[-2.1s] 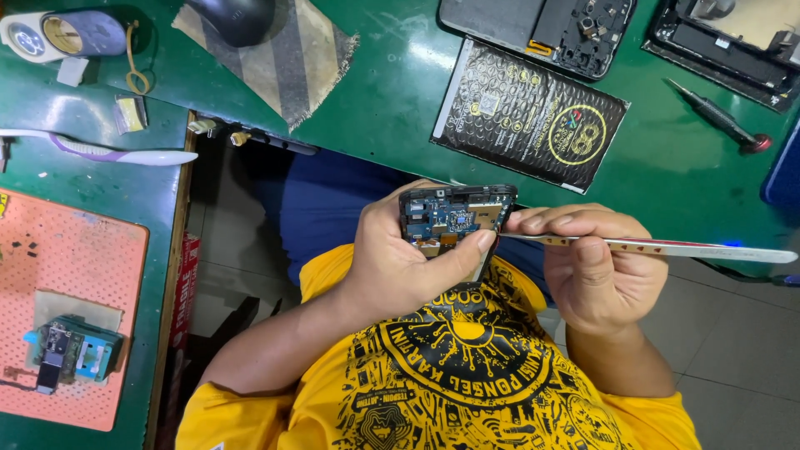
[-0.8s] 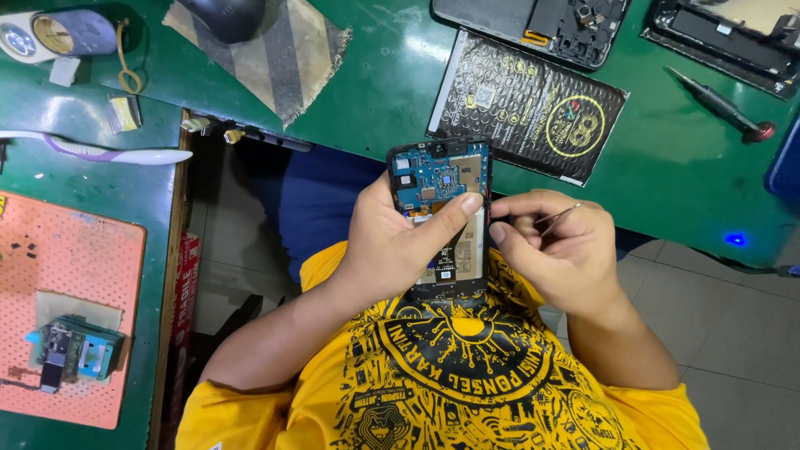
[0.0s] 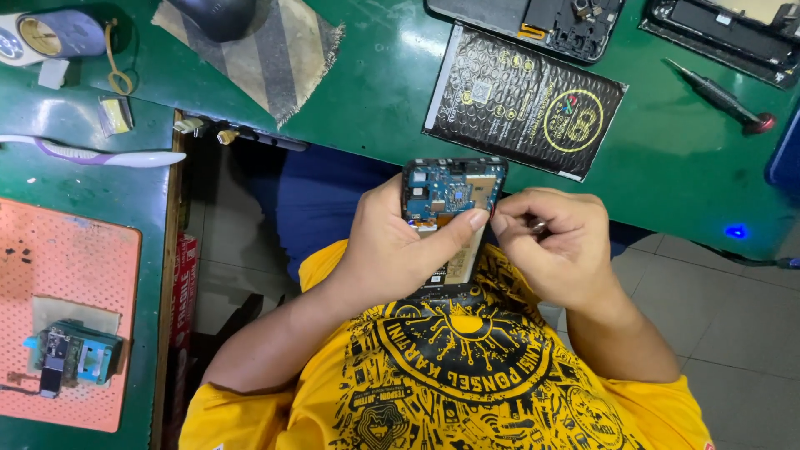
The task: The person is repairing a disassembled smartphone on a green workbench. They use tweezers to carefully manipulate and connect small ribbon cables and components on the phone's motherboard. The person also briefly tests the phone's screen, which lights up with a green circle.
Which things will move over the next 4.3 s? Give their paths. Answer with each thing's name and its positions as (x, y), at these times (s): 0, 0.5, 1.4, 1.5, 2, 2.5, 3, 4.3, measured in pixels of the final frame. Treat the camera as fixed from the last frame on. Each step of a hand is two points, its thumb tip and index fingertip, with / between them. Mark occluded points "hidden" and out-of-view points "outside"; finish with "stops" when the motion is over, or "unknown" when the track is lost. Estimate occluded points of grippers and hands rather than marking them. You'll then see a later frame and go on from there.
opened smartphone with blue motherboard: (450, 225) (443, 223) (452, 234) (459, 239) (478, 218) (536, 106) (516, 123) (511, 113)
metal tweezers: (538, 226) (547, 215) (558, 214) (563, 216) (578, 216) (682, 117) (692, 128) (692, 128)
square main camera module: (581, 8) (581, 8) (581, 8) (581, 8) (581, 8) (581, 8) (582, 12) (604, 32)
left hand: (476, 215)/(468, 188) (471, 205)/(462, 183) (481, 223)/(479, 191) (486, 227)/(482, 191) (512, 281)/(468, 143) (506, 157)/(599, 43) (492, 175)/(562, 75) (501, 162)/(535, 78)
right hand: (499, 223)/(498, 231) (487, 229)/(487, 224) (502, 210)/(503, 220) (502, 210)/(508, 221) (543, 220)/(551, 202) (687, 132)/(713, 114) outside (623, 0)/(635, 16)

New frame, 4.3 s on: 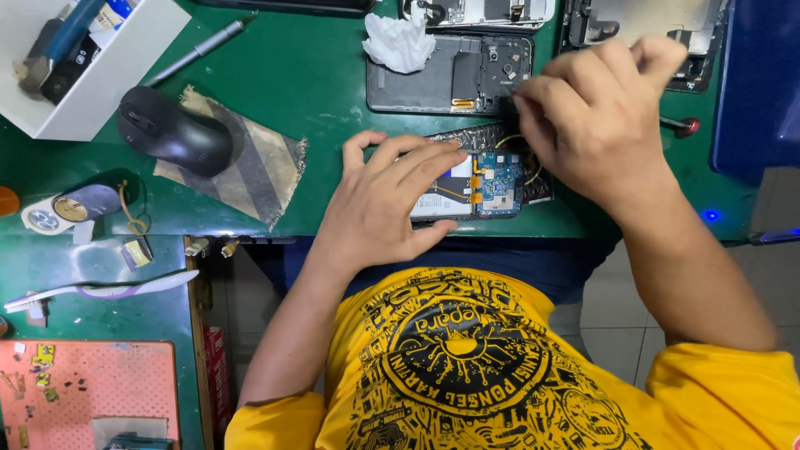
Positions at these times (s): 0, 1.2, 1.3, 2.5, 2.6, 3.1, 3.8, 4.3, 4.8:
square main camera module: (514, 100) (502, 159) stops
tiny black camera module: hidden hidden hidden (509, 69) (506, 65) (540, 122) (521, 151) (487, 148) (503, 171)
left hand: (457, 223)/(463, 157) (456, 221)/(457, 164) (456, 221)/(458, 164) (459, 224)/(461, 164) (460, 224)/(462, 164) (460, 221)/(459, 164) (460, 219)/(461, 161) (460, 219)/(459, 160) (487, 159)/(492, 150)
right hand: (515, 84)/(528, 94) (502, 181)/(499, 170) (501, 181)/(498, 171) (511, 74)/(520, 59) (506, 70)/(515, 58) (549, 127)/(552, 120) (532, 150)/(531, 138) (493, 153)/(489, 141) (510, 178)/(509, 175)

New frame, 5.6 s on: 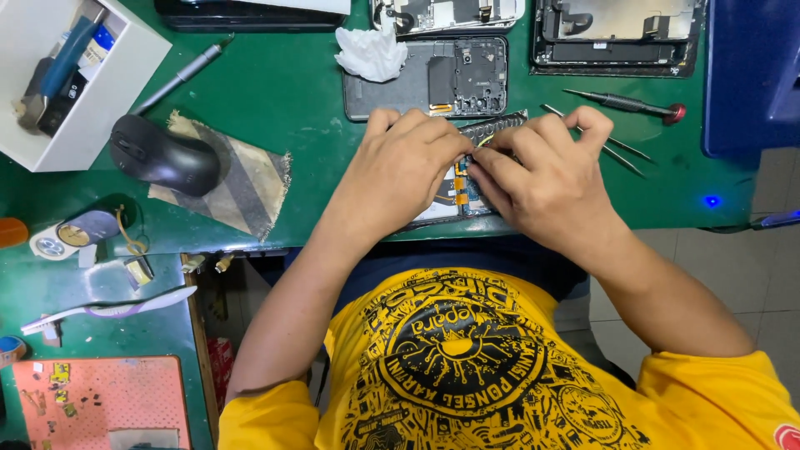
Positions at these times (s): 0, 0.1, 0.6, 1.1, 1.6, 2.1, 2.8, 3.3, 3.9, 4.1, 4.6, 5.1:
opened smartphone with blue motherboard: (445, 194) (446, 194) (436, 184) (433, 183) (433, 183) (433, 183) (434, 182) (434, 181) (424, 178) (421, 174) (408, 166) (407, 164)
tiny black camera module: (471, 155) (472, 155) (518, 147) (497, 153) (494, 154) (494, 150) (497, 156) (496, 155) (491, 153) stops
left hand: (459, 160)/(470, 149) (454, 161)/(469, 148) (424, 191)/(420, 163) (431, 199)/(423, 163) (432, 199)/(423, 166) (430, 199)/(424, 166) (429, 196)/(424, 163) (428, 194)/(425, 162) (421, 187)/(421, 157) (419, 184)/(418, 156) (407, 171)/(411, 150) (404, 169)/(411, 152)
right hand: (470, 155)/(481, 151) (471, 155)/(482, 152) (524, 140)/(532, 147) (499, 153)/(507, 154) (495, 151)/(503, 156) (500, 148)/(498, 148) (513, 176)/(503, 162) (505, 174)/(499, 163) (497, 173)/(492, 164) (499, 172)/(490, 160) (494, 158)/(499, 153) (491, 175)/(490, 157)

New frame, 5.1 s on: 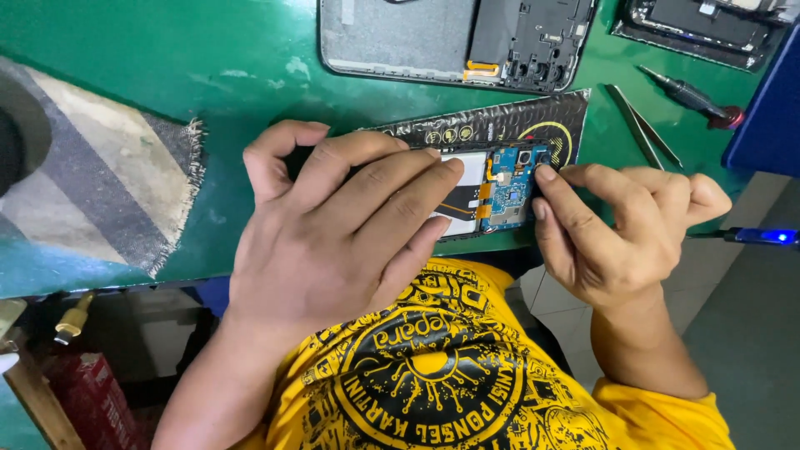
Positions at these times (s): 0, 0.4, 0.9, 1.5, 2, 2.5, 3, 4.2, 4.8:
opened smartphone with blue motherboard: (452, 195) (449, 193) (461, 205) (461, 228) (462, 217) (468, 220) (470, 219) (475, 252) (494, 347)
square main camera module: (524, 157) (524, 157) (524, 157) (524, 157) (524, 157) (524, 157) (524, 157) (474, 162) (416, 246)
tiny black camera module: (542, 160) (541, 158) (547, 164) (549, 184) (559, 183) (563, 185) hidden hidden hidden
tiny front camera module: hidden hidden hidden hidden hidden hidden hidden outside (649, 160)
left hand: (450, 209)/(456, 169) (448, 207)/(452, 167) (455, 217)/(459, 177) (466, 231)/(469, 188) (474, 272)/(483, 173) (480, 271)/(487, 179) (488, 273)/(489, 178) (486, 287)/(482, 195) (525, 418)/(482, 265)
right hand: (541, 197)/(541, 167) (540, 192)/(541, 166) (561, 196)/(554, 173) (556, 198)/(552, 185) (510, 269)/(562, 181) (522, 272)/(568, 179) (559, 245)/(584, 176) outside (641, 165)/(676, 155)

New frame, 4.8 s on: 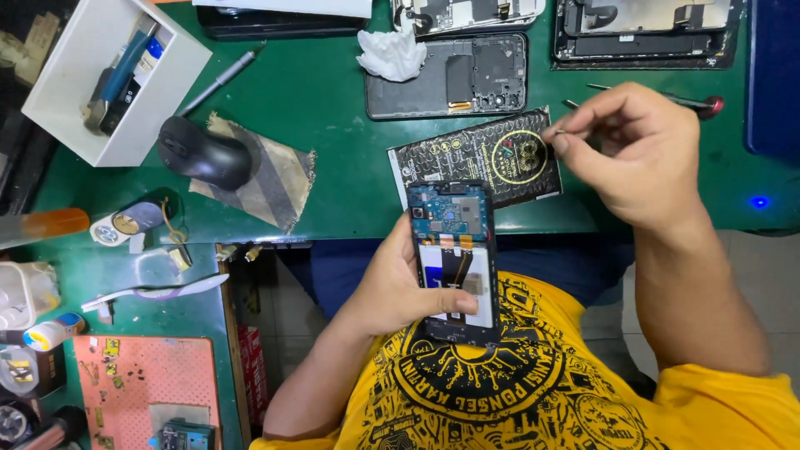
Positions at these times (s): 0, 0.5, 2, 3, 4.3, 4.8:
opened smartphone with blue motherboard: (455, 262) (526, 378) (475, 294) (484, 282) (451, 182) (438, 185)
square main camera module: (418, 212) hidden (458, 251) (477, 242) (497, 153) (497, 153)
tiny front camera module: (554, 132) (585, 222) (473, 225) hidden hidden hidden
small camera module with flex connector: hidden hidden hidden hidden (509, 67) (486, 148)
left hand: (471, 305)/(452, 215) (474, 402)/(527, 357) (482, 324)/(481, 247) (482, 317)/(479, 231) (453, 221)/(454, 145) (455, 225)/(446, 158)
right hand: (552, 137)/(569, 125) (588, 233)/(599, 218) (484, 256)/(476, 225) (512, 231)/(499, 180) (512, 70)/(517, 72) (490, 145)/(490, 139)

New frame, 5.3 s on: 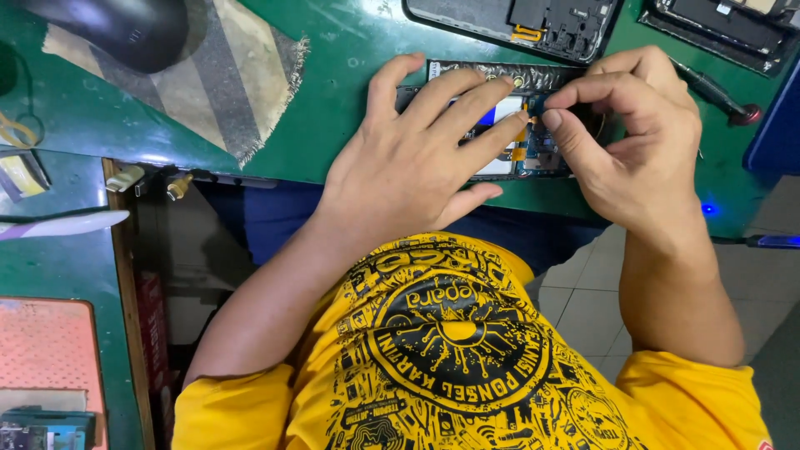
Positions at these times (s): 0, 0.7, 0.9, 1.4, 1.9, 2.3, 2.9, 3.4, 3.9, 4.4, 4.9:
opened smartphone with blue motherboard: (490, 138) (518, 148) (526, 156) (516, 155) (513, 154) (513, 151) (517, 148) (519, 146) (514, 141) (513, 135) (519, 127)
small camera module with flex connector: (544, 111) (578, 109) (571, 124) (574, 118) (563, 121) (560, 120) (560, 118) (561, 114) hidden hidden hidden
left hand: (493, 187)/(516, 118) (553, 102)/(538, 105) (556, 92)/(536, 116) (571, 108)/(553, 113) (557, 94)/(553, 112) (532, 120)/(547, 113) (543, 117)/(549, 113) (540, 115)/(571, 93) (543, 107)/(537, 109) (543, 92)/(548, 85) (517, 127)/(538, 101)
right hand: (549, 103)/(557, 100) (581, 112)/(588, 104) (574, 123)/(584, 115) (580, 119)/(593, 116) (583, 117)/(584, 124) (572, 120)/(574, 118) (566, 137)/(565, 124) (564, 128)/(565, 122) (558, 129)/(558, 117) (554, 123)/(551, 117) (549, 166)/(550, 125)

